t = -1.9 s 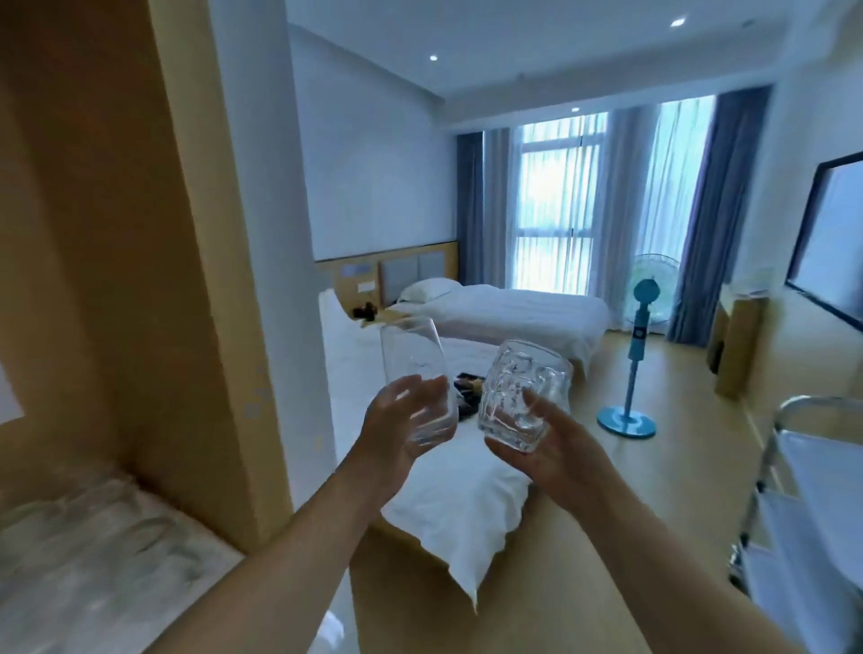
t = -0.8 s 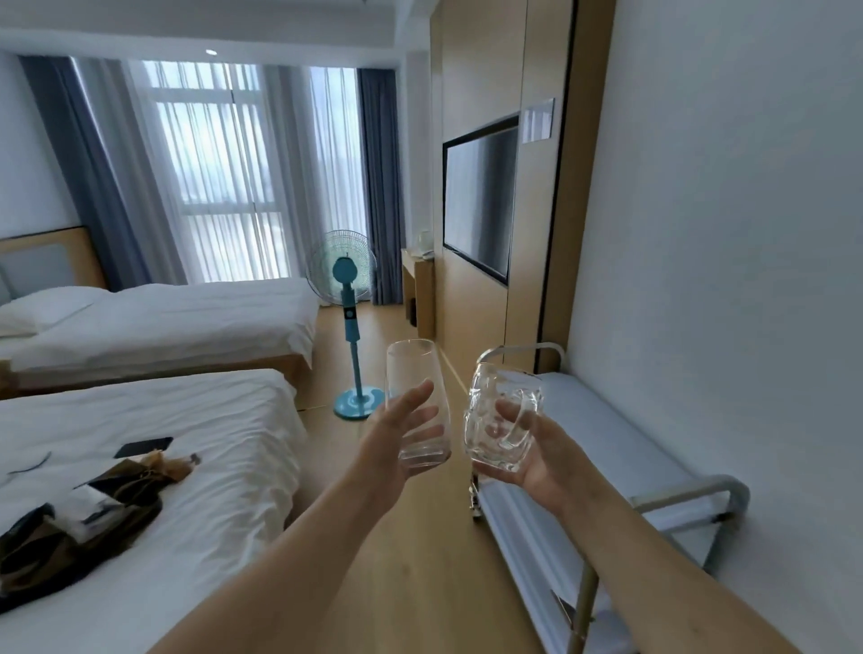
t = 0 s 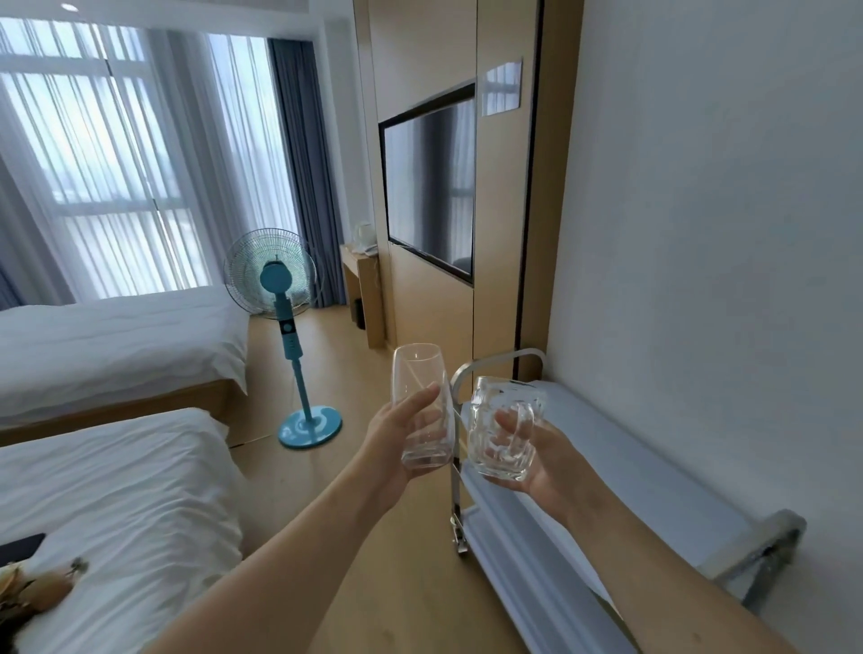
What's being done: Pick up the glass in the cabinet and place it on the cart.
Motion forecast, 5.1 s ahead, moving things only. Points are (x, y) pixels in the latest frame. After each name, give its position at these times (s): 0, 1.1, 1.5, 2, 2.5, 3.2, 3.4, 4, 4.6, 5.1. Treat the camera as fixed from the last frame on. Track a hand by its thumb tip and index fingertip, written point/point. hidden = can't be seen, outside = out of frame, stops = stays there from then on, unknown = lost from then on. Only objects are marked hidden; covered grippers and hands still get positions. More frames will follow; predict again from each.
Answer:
tall clear glass tumbler: (422, 405) (468, 344) (481, 348) (510, 367) (519, 368) (514, 370) (507, 371) (450, 397) (457, 463) (487, 467)
patterned glass mug with handle: (504, 429) (511, 366) (521, 385) (548, 397) (549, 385) stops
left hand: (448, 398)/(436, 408) (478, 334)/(472, 341) (490, 337)/(487, 345) (520, 372)/(508, 363) (530, 376)/(518, 363) (523, 382)/(516, 365) (514, 381)/(508, 366) (446, 405)/(452, 395) (455, 476)/(458, 459) (487, 481)/(487, 459)
right hand: (494, 420)/(487, 417) (497, 348)/(503, 346) (501, 365)/(515, 366) (527, 386)/(557, 383) (534, 381)/(556, 366) (544, 389)/(564, 376) (553, 405)/(570, 393) (457, 435)/(480, 429) (464, 502)/(486, 497) (488, 500)/(507, 489)

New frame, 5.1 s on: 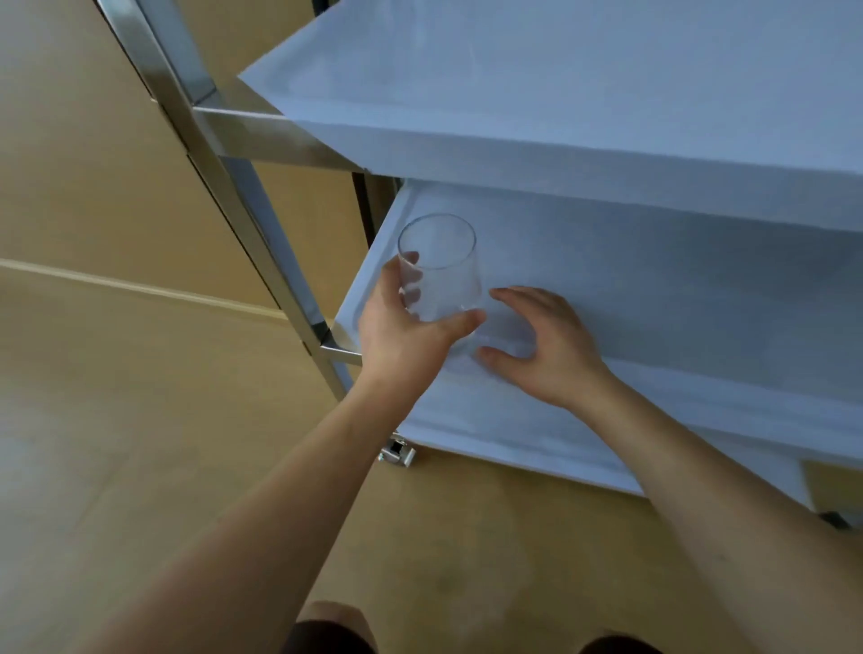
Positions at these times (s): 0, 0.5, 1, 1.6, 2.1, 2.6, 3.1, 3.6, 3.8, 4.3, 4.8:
tall clear glass tumbler: (441, 276) (455, 252) (443, 232) (419, 157) (417, 161) (417, 161) hidden hidden hidden hidden hidden
left hand: (485, 308)/(423, 255) (417, 310)/(386, 240) (416, 297)/(399, 281) (410, 298)/(396, 283) (411, 295)/(395, 278) (412, 297)/(398, 284) (436, 346)/(403, 324) unknown
right hand: (479, 350)/(494, 294) (477, 328)/(508, 265) (412, 279)/(463, 211) (400, 179)/(446, 131) (409, 185)/(465, 139) (445, 291)/(466, 255) (490, 397)/(507, 356) unknown

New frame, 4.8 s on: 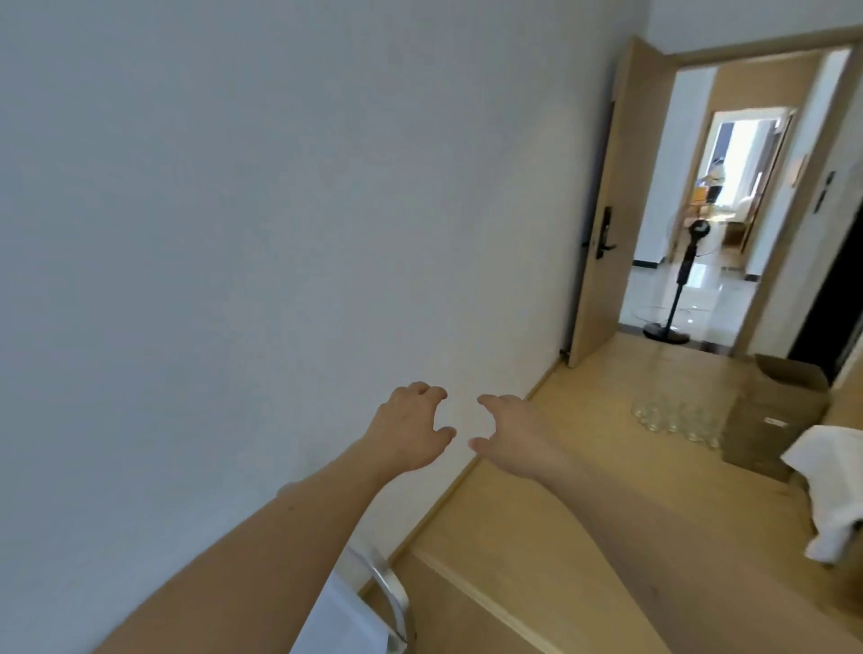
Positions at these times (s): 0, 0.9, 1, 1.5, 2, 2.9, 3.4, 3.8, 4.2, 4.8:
left hand: (452, 424)/(440, 386) (711, 369)/(707, 343) (731, 364)/(728, 339) (786, 355)/(788, 339) (836, 326)/(845, 317) outside outside outside outside outside
right hand: (467, 437)/(481, 392) (729, 394)/(749, 376) (748, 387)/(769, 369) (802, 377)/(827, 362) (847, 346)/outside outside outside outside outside outside

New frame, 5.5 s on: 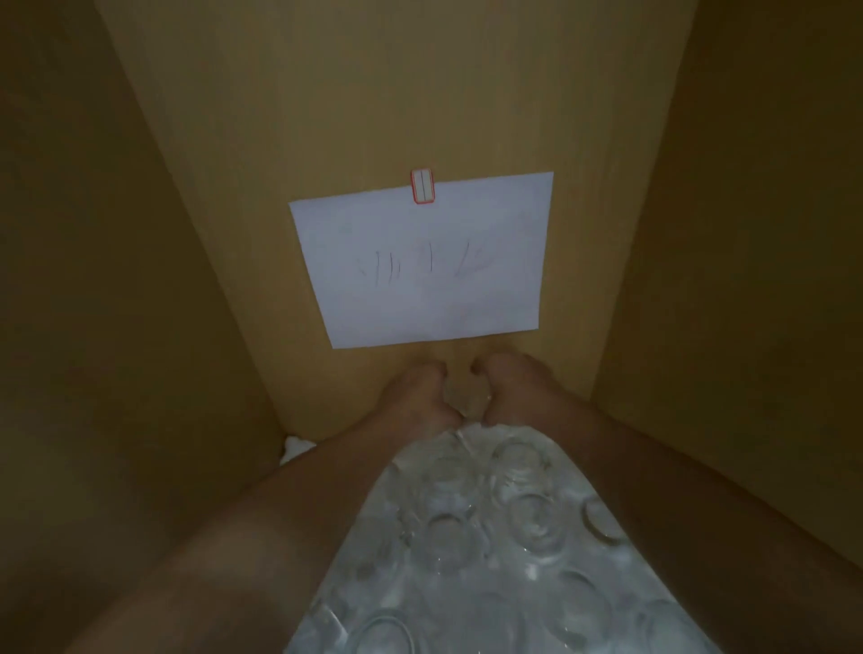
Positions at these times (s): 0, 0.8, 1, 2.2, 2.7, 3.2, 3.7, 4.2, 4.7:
patterned glass mug with handle: hidden (417, 507) (448, 609) hidden hidden hidden hidden hidden hidden
tall clear glass tumbler: hidden (598, 531) outside hidden hidden hidden hidden hidden hidden
left hand: (463, 421)/(453, 391) (383, 526)/(418, 474) (395, 623)/(457, 561) unknown
right hand: (481, 416)/(476, 375) (585, 550)/(622, 535) outside unknown

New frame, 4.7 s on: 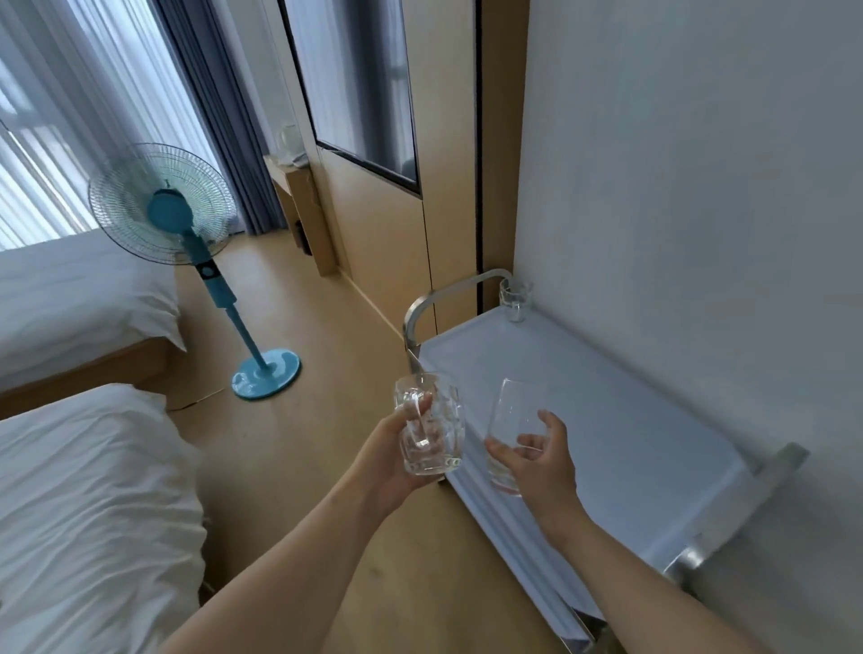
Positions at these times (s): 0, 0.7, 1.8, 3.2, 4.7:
patterned glass mug with handle: (430, 423) (437, 356) (546, 336) (542, 323) (547, 324)
tall clear glass tumbler: (516, 437) (499, 381) (583, 348) (579, 337) (456, 389)
left hand: (442, 404)/(457, 413) (441, 330)/(435, 342) (548, 339)/(542, 306) (545, 324)/(557, 288) (441, 369)/(455, 355)
right hand: (487, 439)/(533, 408) (473, 372)/(521, 371) (561, 341)/(601, 346) (560, 327)/(595, 339) (437, 379)/(477, 388)

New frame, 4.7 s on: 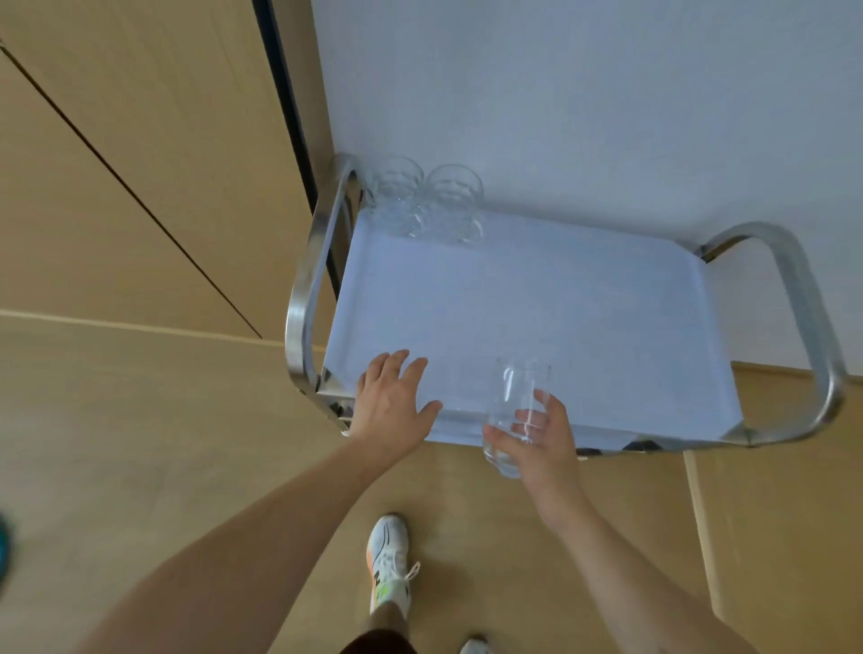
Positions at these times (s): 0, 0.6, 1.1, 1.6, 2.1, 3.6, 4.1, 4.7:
tall clear glass tumbler: (516, 417) (551, 522) (519, 490) (505, 522) (461, 485) (410, 349) (413, 365) (413, 365)
left hand: (436, 397)/(419, 355) (476, 492)/(452, 454) (459, 445)/(442, 417) (451, 413)/(437, 389) (415, 385)/(401, 365) (402, 367)/(390, 355) (402, 369)/(390, 359) (402, 404)/(394, 390)
right hand: (480, 427)/(526, 387) (504, 521)/(535, 469) (482, 457)/(512, 425) (476, 431)/(506, 397) (441, 403)/(470, 370) (406, 291)/(428, 266) (412, 312)/(438, 286) (429, 388)/(447, 360)

